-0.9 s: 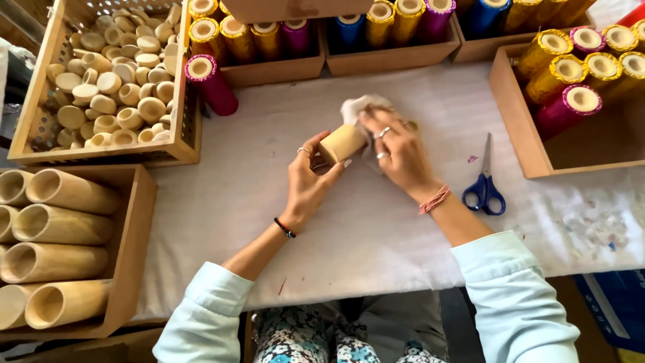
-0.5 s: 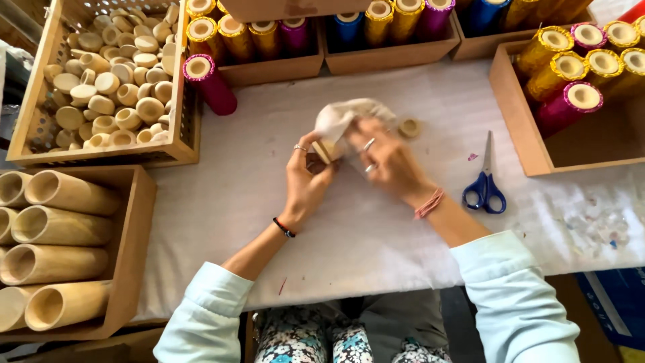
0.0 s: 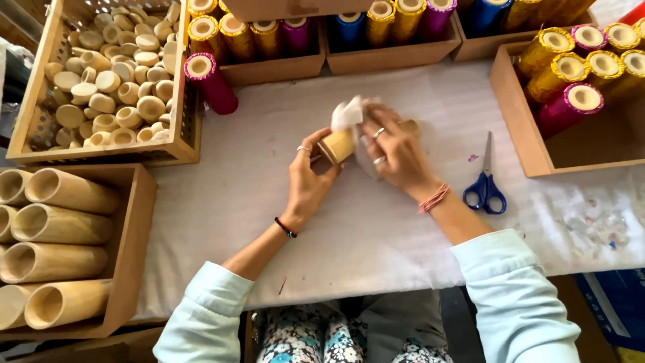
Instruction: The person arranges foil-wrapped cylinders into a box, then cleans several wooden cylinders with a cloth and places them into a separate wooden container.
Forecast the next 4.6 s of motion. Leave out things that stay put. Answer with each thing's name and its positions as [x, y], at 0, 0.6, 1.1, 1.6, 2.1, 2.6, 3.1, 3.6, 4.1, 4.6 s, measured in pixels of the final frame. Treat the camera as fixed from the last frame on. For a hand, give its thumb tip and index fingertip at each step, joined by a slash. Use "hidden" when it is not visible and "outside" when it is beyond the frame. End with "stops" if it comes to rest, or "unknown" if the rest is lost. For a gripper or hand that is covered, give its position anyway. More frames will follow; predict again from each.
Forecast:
plain wooden cylinder: [339, 144] [338, 145] [334, 146] [328, 153] [327, 157] [334, 150] [364, 137] [355, 141] [356, 167] [321, 150]
white cloth: [356, 117] [362, 119] [367, 125] [360, 130] [353, 130] [353, 124] [389, 112] [382, 129] [367, 132] [369, 149]
left hand: [341, 160]/[326, 129] [339, 161]/[321, 131] [340, 163]/[327, 130] [341, 161]/[324, 134] [340, 163]/[328, 135] [345, 162]/[330, 134] [354, 170]/[342, 131] [334, 158]/[342, 150] [343, 164]/[365, 168] [341, 166]/[333, 134]
right hand: [368, 141]/[356, 116] [370, 148]/[358, 128] [363, 155]/[347, 137] [363, 165]/[335, 139] [357, 159]/[334, 144] [363, 150]/[340, 131] [401, 116]/[390, 108] [385, 129]/[381, 117] [379, 125]/[376, 143] [381, 133]/[367, 126]

